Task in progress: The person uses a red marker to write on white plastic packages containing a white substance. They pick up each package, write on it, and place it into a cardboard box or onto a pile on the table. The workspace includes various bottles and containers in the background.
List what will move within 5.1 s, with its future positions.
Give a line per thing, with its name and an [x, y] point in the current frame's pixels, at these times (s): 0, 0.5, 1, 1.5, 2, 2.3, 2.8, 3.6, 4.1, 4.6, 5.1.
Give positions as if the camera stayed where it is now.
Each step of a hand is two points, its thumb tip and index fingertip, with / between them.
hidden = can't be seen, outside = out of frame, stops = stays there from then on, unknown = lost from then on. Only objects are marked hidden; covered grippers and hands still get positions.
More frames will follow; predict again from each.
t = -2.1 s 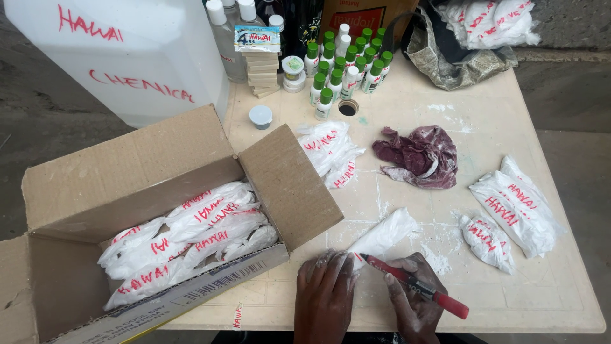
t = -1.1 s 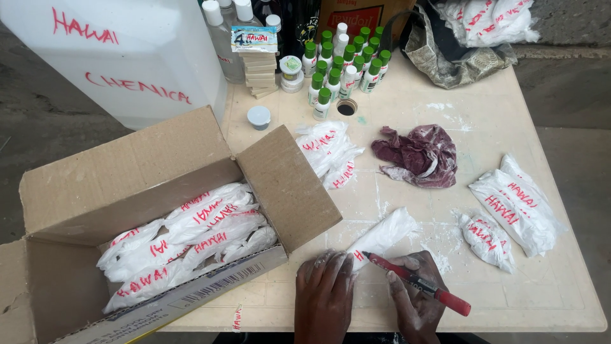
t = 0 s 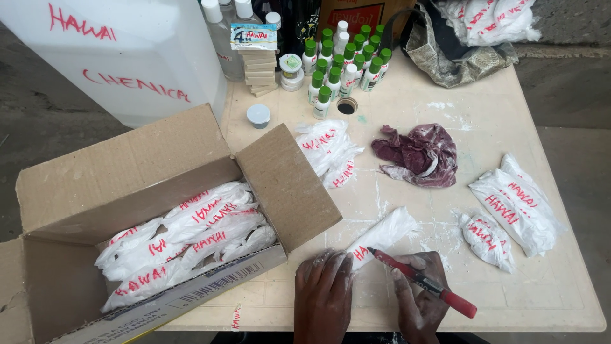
red marker: [422, 281] [415, 278] [424, 280] [420, 276] [428, 278] [420, 273] [421, 273] [427, 273] [444, 261] [408, 228] [416, 228]
right hand: [398, 268]/[394, 261] [393, 267]/[390, 259] [400, 267]/[395, 263] [399, 264]/[396, 256] [407, 265]/[404, 260] [399, 262]/[399, 254] [400, 261]/[400, 255] [407, 260]/[406, 253] [435, 247]/[432, 233] [403, 237]/[405, 212] [408, 248]/[412, 213]

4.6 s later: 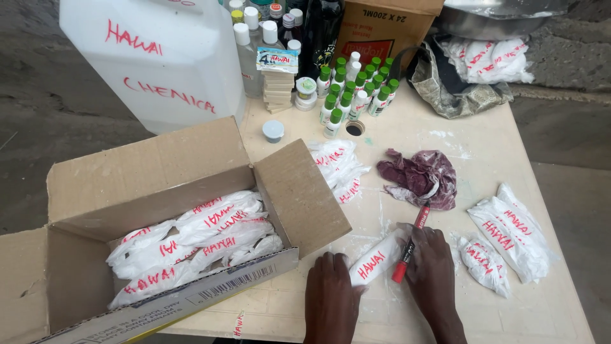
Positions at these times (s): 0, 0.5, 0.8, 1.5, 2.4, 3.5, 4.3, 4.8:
red marker: [411, 245] [418, 245] [422, 248] [415, 193] [427, 188] [561, 293] [521, 300] [515, 304]
long white plastic package: [378, 258] [382, 256] [383, 257] [375, 211] [346, 180] stops
small white plastic package: [493, 275] [493, 275] [493, 275] [493, 275] [493, 275] [509, 276] [492, 275] [482, 280]
left hand: [364, 290]/[346, 267] [360, 282]/[354, 272] [360, 271]/[350, 269] [353, 234]/[347, 229] [383, 240]/[355, 217] [486, 262]/[504, 246] [468, 261]/[487, 262] [458, 277]/[491, 265]
right hand: [406, 253]/[409, 229] [410, 265]/[415, 231] [407, 248]/[411, 234] [401, 190]/[401, 181] [410, 174]/[402, 163] [535, 275]/[547, 273] [498, 292]/[510, 278] [494, 298]/[504, 283]

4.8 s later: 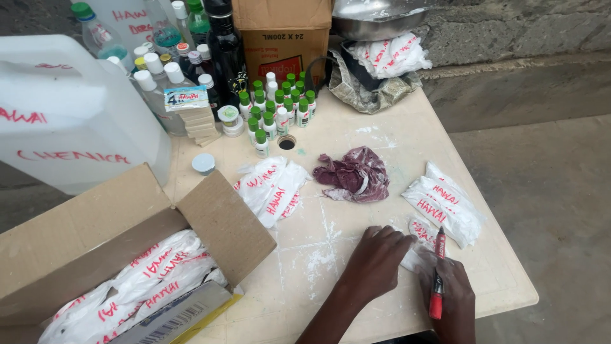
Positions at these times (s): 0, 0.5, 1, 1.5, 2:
red marker: [438, 273] [409, 268] [350, 251] [348, 272] [342, 273]
small white plastic package: [413, 258] [381, 267] [325, 266] [320, 262] [313, 266]
left hand: [388, 262]/[411, 244] [353, 265]/[365, 267] [306, 282]/[312, 268] [319, 271]/[318, 267] [311, 277]/[313, 261]
right hand: [422, 272]/[426, 257] [396, 270]/[388, 258] [339, 254]/[334, 247] [336, 268]/[328, 261] [327, 278]/[322, 262]

